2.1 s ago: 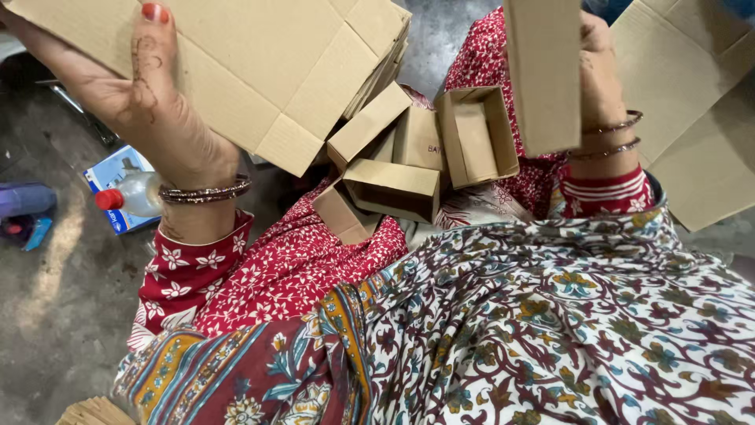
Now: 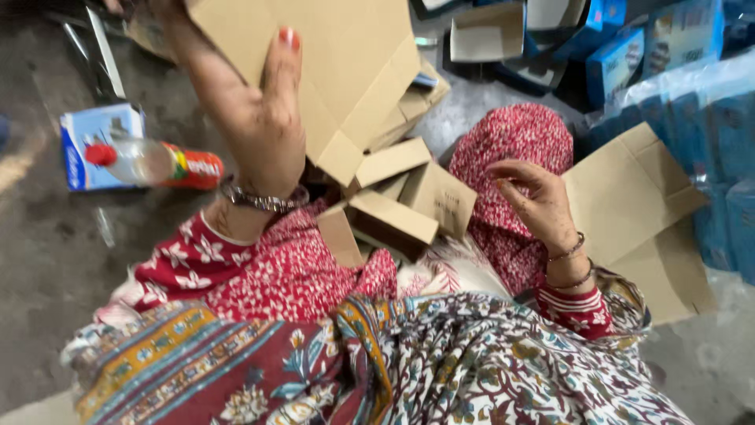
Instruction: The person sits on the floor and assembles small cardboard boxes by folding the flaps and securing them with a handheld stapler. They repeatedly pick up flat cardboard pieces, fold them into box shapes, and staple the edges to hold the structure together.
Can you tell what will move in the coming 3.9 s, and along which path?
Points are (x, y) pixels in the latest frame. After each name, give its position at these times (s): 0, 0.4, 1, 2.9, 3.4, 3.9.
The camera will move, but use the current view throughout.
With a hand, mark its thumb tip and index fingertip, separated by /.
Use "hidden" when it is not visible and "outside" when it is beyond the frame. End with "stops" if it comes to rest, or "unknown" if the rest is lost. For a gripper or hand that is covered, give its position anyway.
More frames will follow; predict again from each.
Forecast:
brown cardboard box blank: (330, 65) (363, 106) (359, 105) (336, 86) (351, 91) (363, 95)
small brown cardboard box: (392, 226) (388, 221) (412, 232) (378, 217) (379, 234) (367, 223)
small brown cardboard box: (440, 198) (430, 190) (413, 187) hidden hidden hidden
left hand: (282, 39)/(199, 5) (316, 69)/(310, 83) (307, 57)/(293, 74) (267, 37)/(221, 14) unknown
right hand: (497, 182)/(491, 164) (410, 260)/(409, 197) (447, 217)/(449, 155) (499, 99)/(501, 64) (396, 216)/(416, 156) (375, 211)/(369, 169)

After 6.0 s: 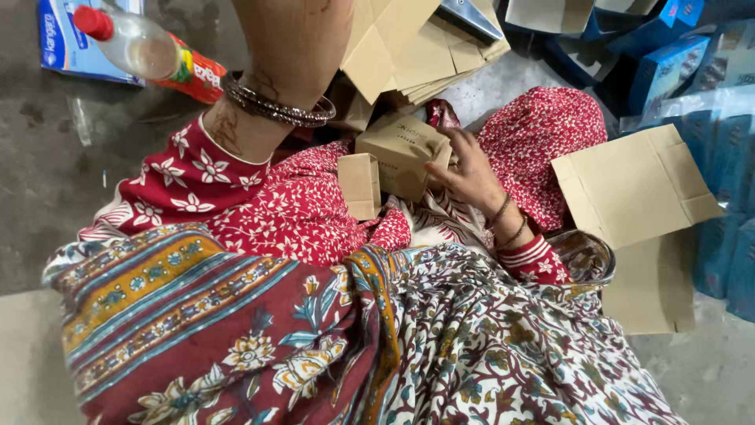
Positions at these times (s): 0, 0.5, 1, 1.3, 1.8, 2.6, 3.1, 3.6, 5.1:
brown cardboard box blank: hidden outside outside outside outside outside outside outside (372, 11)
small brown cardboard box: (403, 153) (410, 161) (423, 173) (415, 175) (427, 175) (412, 178) (435, 179) (553, 158) hidden
small brown cardboard box: hidden hidden hidden hidden hidden hidden (436, 191) (454, 170) hidden
small brown cardboard box: (410, 125) (410, 125) (410, 125) (410, 125) (410, 125) (410, 125) (410, 125) (410, 125) (350, 128)
right hand: (432, 165)/(444, 124) (407, 178)/(425, 124) (418, 180)/(429, 145) (404, 188)/(420, 150) (411, 178)/(437, 138) (419, 150)/(416, 140) (442, 168)/(432, 155) (538, 178)/(503, 152) (352, 156)/(350, 115)

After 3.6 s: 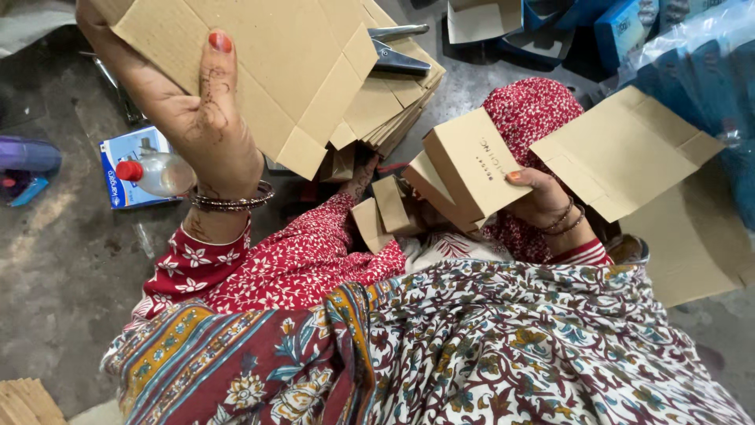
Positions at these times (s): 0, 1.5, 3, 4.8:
brown cardboard box blank: (260, 65) (292, 103) (256, 9) (211, 20)
small brown cardboard box: (373, 224) (373, 224) (401, 231) hidden
small brown cardboard box: (395, 205) (339, 190) (344, 178) hidden
left hand: (205, 48)/(94, 26) (226, 56)/(202, 76) (230, 57)/outside (199, 57)/(114, 15)
right hand: (513, 174)/(478, 160) (343, 210)/(331, 177) (368, 244)/(379, 221) unknown

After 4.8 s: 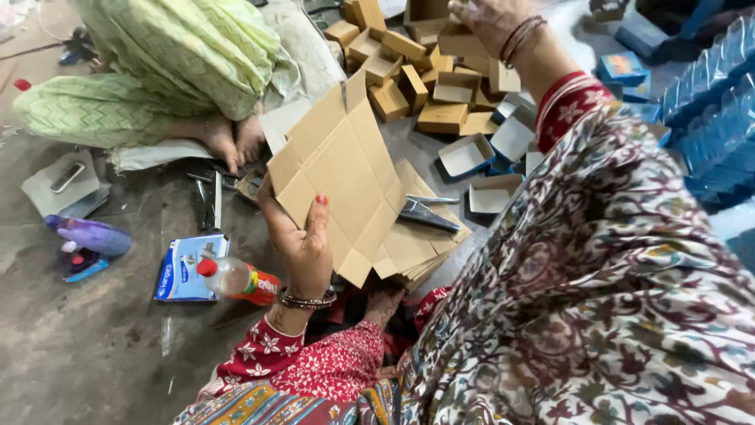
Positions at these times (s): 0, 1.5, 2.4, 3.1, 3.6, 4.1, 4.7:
brown cardboard box blank: (336, 177) (480, 290) (481, 292) (458, 291) (413, 234) (425, 240) (465, 268)
metal plier stapler: (427, 213) (427, 213) (427, 213) (427, 213) (427, 213) (450, 209) (579, 342)
left hand: (322, 196)/(281, 168) (474, 252)/(495, 247) (484, 259)/(498, 224) (460, 279)/(479, 229) (410, 238)/(402, 180) (427, 241)/(422, 190) (461, 315)/(475, 254)

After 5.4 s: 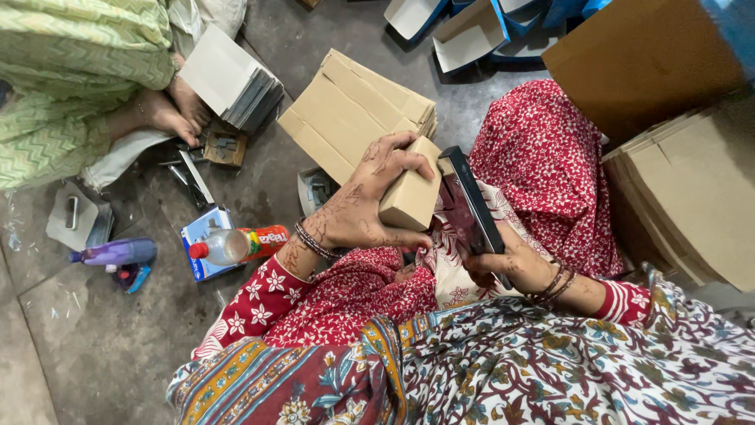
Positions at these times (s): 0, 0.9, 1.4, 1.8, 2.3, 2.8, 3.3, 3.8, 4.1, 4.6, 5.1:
brown cardboard box blank: (410, 189) (393, 163) (344, 106) (434, 168) (430, 199) (415, 183) (415, 188) (342, 159) (347, 168) (375, 161) (402, 172)
metal plier stapler: (471, 210) (447, 218) (398, 155) (342, 123) (342, 123) (342, 123) (342, 123) (342, 123) (401, 139) (489, 181) (479, 191)
left hand: (424, 248)/(425, 171) (406, 206)/(385, 138) (343, 173)/(247, 92) (388, 187)/(388, 115) (400, 174)/(422, 144) (377, 151)/(372, 111) (381, 137)/(395, 108) (276, 148)/(308, 97) (298, 158)/(314, 105) (390, 214)/(374, 135) (420, 231)/(417, 155)
right hand: (473, 265)/(464, 254) (455, 260)/(438, 230) (409, 108)/(403, 110) (467, 118)/(457, 115) (456, 132)/(432, 133) (419, 170)/(408, 126) (408, 135)/(404, 122) (392, 123)/(389, 83) (406, 165)/(408, 111) (531, 239)/(463, 196) (505, 251)/(465, 215)

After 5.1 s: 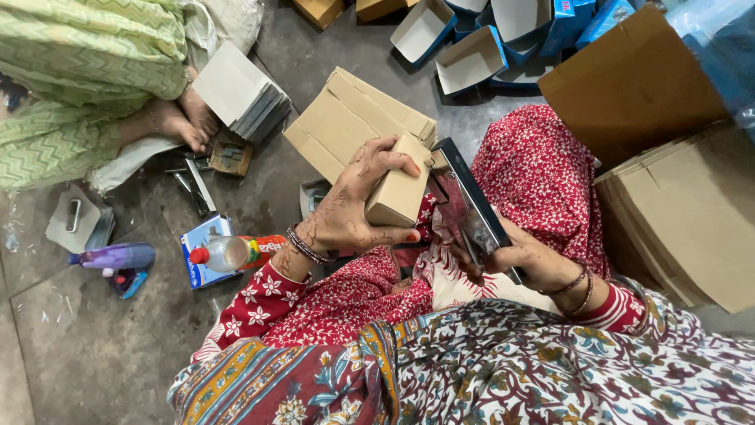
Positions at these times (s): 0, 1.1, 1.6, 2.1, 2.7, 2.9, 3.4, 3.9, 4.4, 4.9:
brown cardboard box blank: (399, 187) (401, 185) (401, 243) (401, 243) (401, 243) (401, 243) hidden hidden hidden hidden
metal plier stapler: (472, 207) (456, 231) (436, 125) (352, 121) (329, 114) stops
brown cardboard box blank: (354, 124) (354, 124) (343, 134) (303, 134) (357, 103) (389, 118) (418, 169) (412, 181) (402, 200) (395, 201)
left hand: (414, 243)/(414, 170) (405, 214)/(403, 166) (332, 166)/(300, 150) (283, 160)/(268, 152) (320, 131)/(314, 102) (351, 132)/(347, 92) (361, 154)/(350, 93) (378, 135)/(390, 113) (383, 135)/(390, 109) (373, 167)/(425, 96)
right hand: (495, 266)/(458, 230) (476, 285)/(447, 257) (449, 174)/(438, 139) (383, 159)/(380, 111) (414, 74)/(409, 38) (456, 93)/(460, 21) (489, 111)/(492, 77) (465, 126)/(447, 100) (403, 145)/(411, 125) (422, 128)/(429, 119)

